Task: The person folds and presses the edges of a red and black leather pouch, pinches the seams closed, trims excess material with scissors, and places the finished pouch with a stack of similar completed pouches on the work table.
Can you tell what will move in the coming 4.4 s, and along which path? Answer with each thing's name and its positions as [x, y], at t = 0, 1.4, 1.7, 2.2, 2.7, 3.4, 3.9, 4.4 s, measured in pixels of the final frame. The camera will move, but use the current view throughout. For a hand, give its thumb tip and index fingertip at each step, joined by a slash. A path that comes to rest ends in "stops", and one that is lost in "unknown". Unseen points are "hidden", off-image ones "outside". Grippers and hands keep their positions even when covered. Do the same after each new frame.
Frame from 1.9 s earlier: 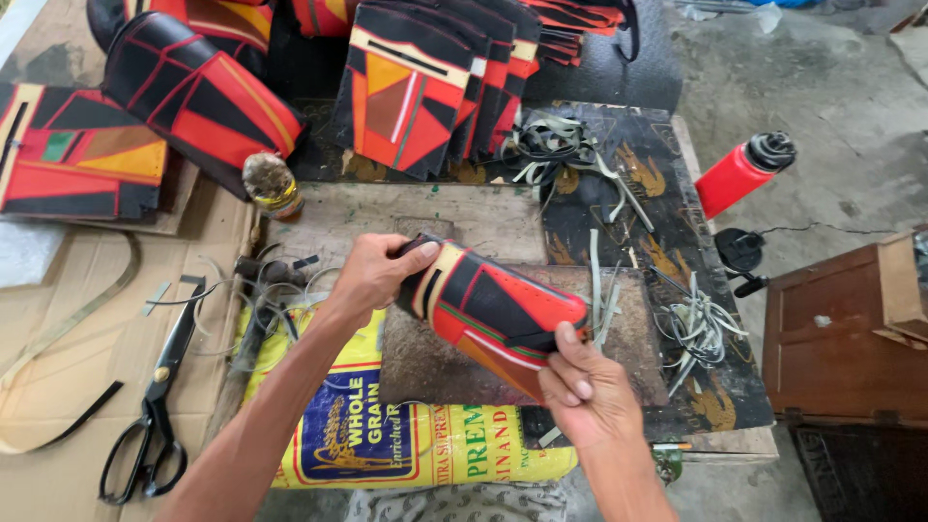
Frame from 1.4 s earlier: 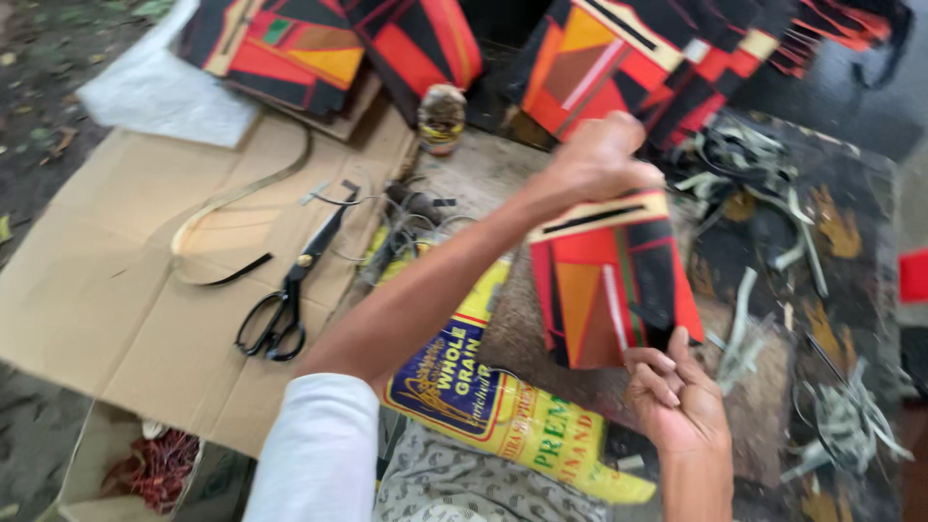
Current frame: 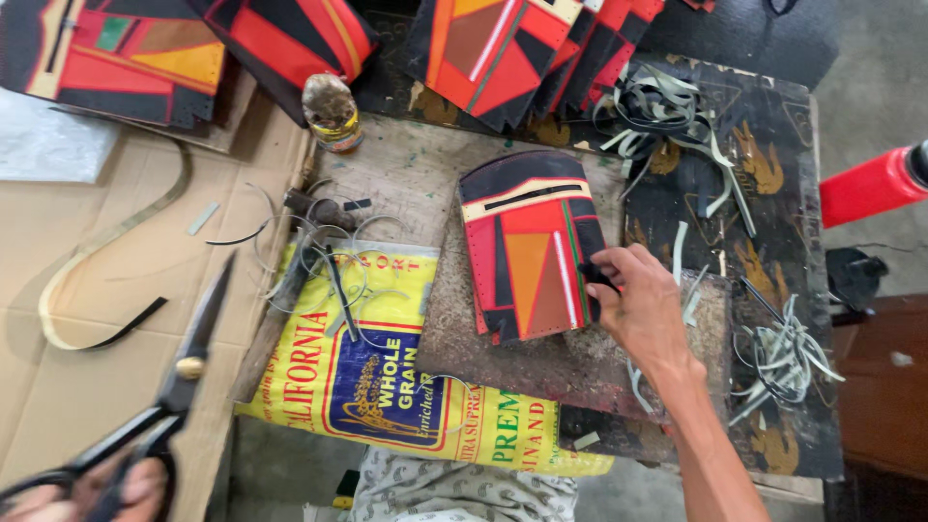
red and black patchwork leather pouch: [531, 246] [504, 235] stops
large black-handled scissors: [177, 391] [371, 380] [362, 373] [387, 347] [372, 337] [391, 331] stops
left hand: [168, 489]/[187, 471] [324, 472]/[314, 399] [318, 459]/[317, 387] [341, 426]/[337, 356] [304, 390]/[329, 323] [326, 383]/[350, 320] [328, 380]/[357, 324] [326, 374]/[339, 347]
right hand: [595, 287]/[598, 259] [569, 270]/[567, 264] [592, 428]/[601, 402] [593, 430]/[598, 421] [548, 284]/[531, 267] [515, 287]/[522, 276] [514, 281]/[515, 272] [512, 280]/[513, 269]

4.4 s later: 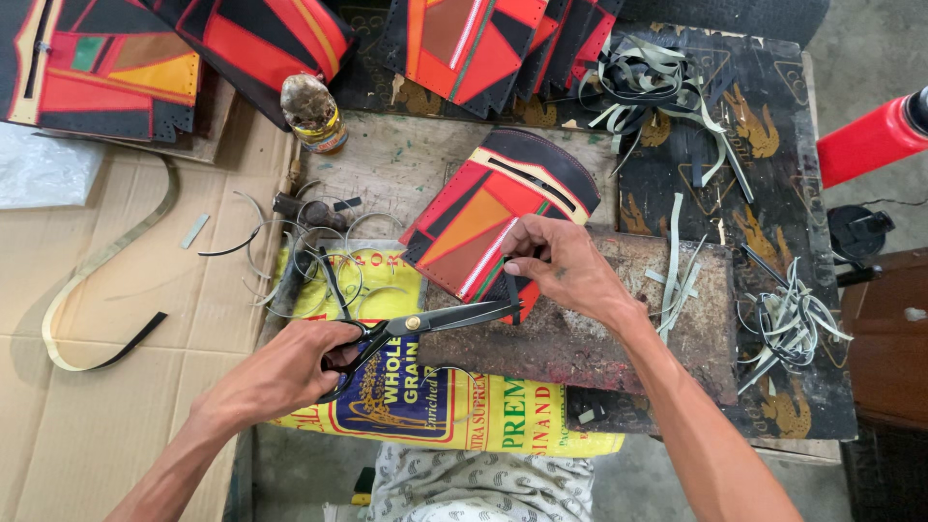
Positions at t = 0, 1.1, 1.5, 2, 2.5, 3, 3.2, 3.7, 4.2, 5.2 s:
red and black patchwork leather pouch: [497, 220] [504, 223] [504, 223] [514, 216] [516, 206] [506, 213] [508, 236] [543, 238] [567, 252] [564, 300]
large black-handled scissors: [397, 328] [156, 340] [172, 334] [165, 339] stops
left hand: [331, 375]/[342, 347] [173, 393]/[150, 386] [201, 379]/[184, 371] [453, 289]/[446, 276] [504, 290]/[508, 281] [514, 309]/[517, 310] [528, 367]/[541, 353] [546, 391]/[558, 358] [547, 347]/[533, 281] [534, 264]/[554, 211]
right hand: [508, 267]/[509, 255] [595, 411]/[594, 387] [613, 405]/[606, 392] [540, 298]/[549, 287] [544, 277]/[548, 278] [541, 296]/[547, 291] [559, 308]/[586, 277] [511, 350]/[502, 239] [561, 354]/[572, 269] [599, 401]/[602, 333]

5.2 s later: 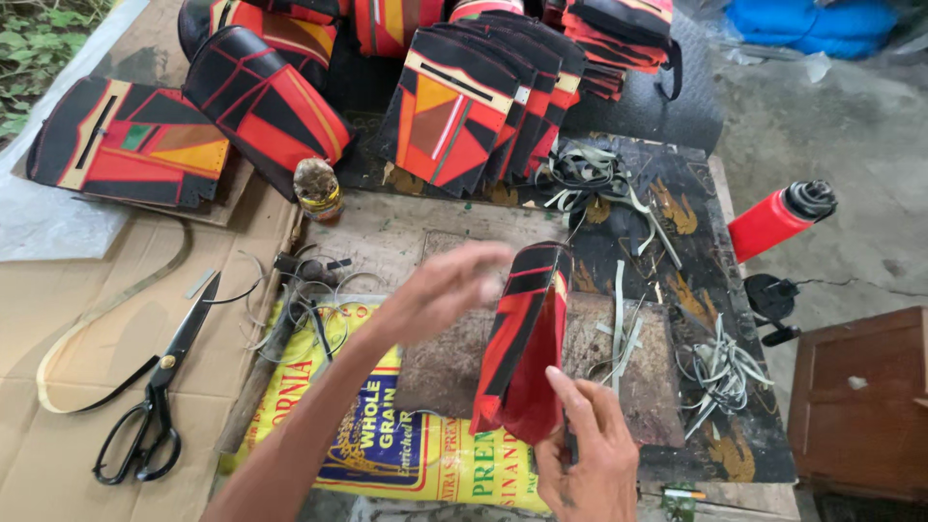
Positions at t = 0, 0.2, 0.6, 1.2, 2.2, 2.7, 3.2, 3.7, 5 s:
red and black patchwork leather pouch: [525, 342] [522, 350] [520, 383] [524, 384] [513, 418] [512, 424] [510, 428] [513, 429] [489, 326]
left hand: [498, 308]/[515, 267] [544, 264]/[557, 252] [535, 311]/[548, 303] [531, 326]/[542, 318] [524, 351]/[532, 340] [521, 367]/[542, 322] [518, 372]/[524, 332] [524, 372]/[529, 322] [470, 413]/[479, 384]
right hand: [559, 435]/[557, 368] [550, 431]/[553, 373] [590, 322]/[582, 285] [559, 327]/[555, 324] [551, 352]/[563, 358] [552, 368]/[534, 335] [547, 378]/[531, 348] [553, 359]/[539, 337] [534, 259]/[536, 257]

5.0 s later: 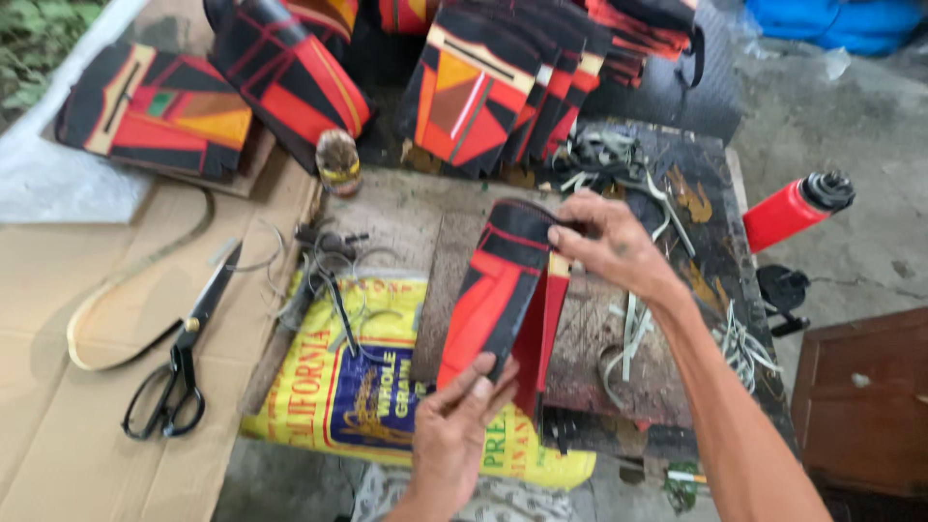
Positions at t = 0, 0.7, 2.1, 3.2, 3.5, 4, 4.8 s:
red and black patchwork leather pouch: [503, 304] [530, 332] [522, 276] stops
left hand: [484, 387]/[492, 360] [520, 428]/[525, 405] [502, 337]/[500, 316] [507, 345]/[503, 319] [505, 344]/[502, 319] [503, 343]/[499, 318] [502, 347]/[494, 319]
right hand: [552, 238]/[554, 236] [571, 311]/[562, 233] [536, 348]/[549, 286] [531, 355]/[551, 286] [526, 354]/[549, 285] [521, 351]/[551, 283] [522, 336]/[545, 284]

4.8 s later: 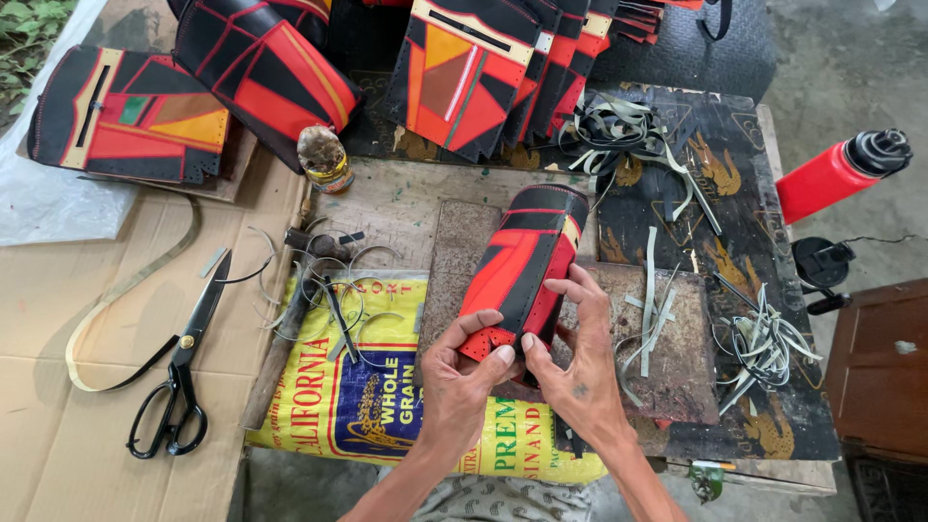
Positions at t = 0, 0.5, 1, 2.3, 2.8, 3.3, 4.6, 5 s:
red and black patchwork leather pouch: [522, 276] [523, 275] [519, 281] [520, 285] [515, 284] [520, 284] [509, 290] [511, 286]
left hand: [507, 350]/[499, 319] [510, 352]/[501, 318] [499, 346]/[492, 315] [505, 345]/[498, 316] [497, 345]/[494, 316] [502, 359]/[503, 318] [516, 287]/[522, 229] [525, 281]/[525, 230]
right hand: [528, 339]/[551, 282] [526, 339]/[569, 272] [526, 324]/[553, 259] [538, 320]/[579, 245] [533, 305]/[564, 234] [543, 291]/[579, 203] [532, 296]/[565, 209] [539, 290]/[567, 203]

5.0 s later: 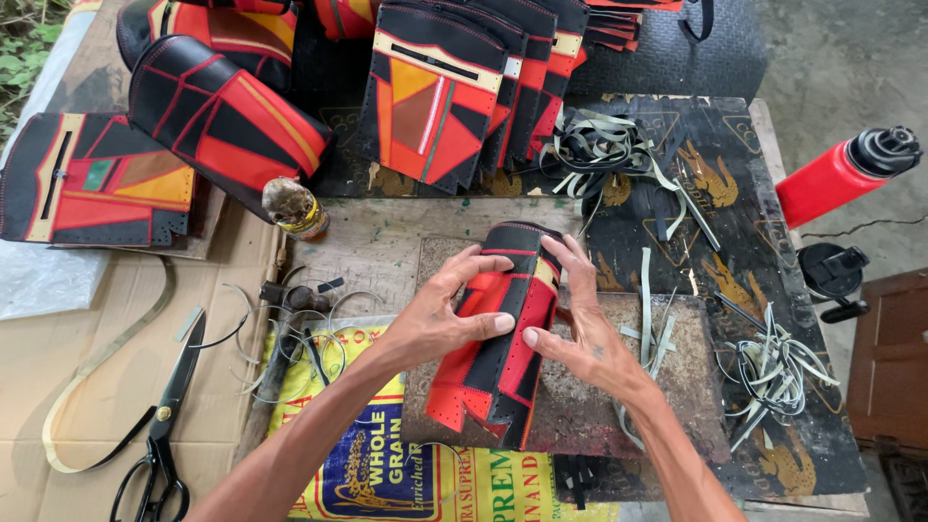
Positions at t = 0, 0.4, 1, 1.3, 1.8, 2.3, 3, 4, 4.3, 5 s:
red and black patchwork leather pouch: [496, 331] [494, 333] [494, 330] [491, 334] [494, 337] [493, 336] [491, 344] [490, 348] [490, 348] [495, 353]
left hand: [510, 325]/[508, 266] [509, 327]/[505, 266] [504, 325]/[502, 265] [506, 309]/[512, 271] [511, 306]/[518, 268] [509, 305]/[517, 267] [512, 292]/[506, 253] [515, 290]/[501, 251] [518, 295]/[502, 250] [519, 297]/[500, 252]
right hand: [524, 335]/[550, 238] [522, 339]/[548, 240] [539, 296]/[553, 228] [533, 301]/[546, 238] [529, 305]/[551, 237] [528, 306]/[554, 235] [527, 309]/[552, 243] [543, 296]/[526, 250] [545, 304]/[524, 255] [547, 305]/[521, 251]

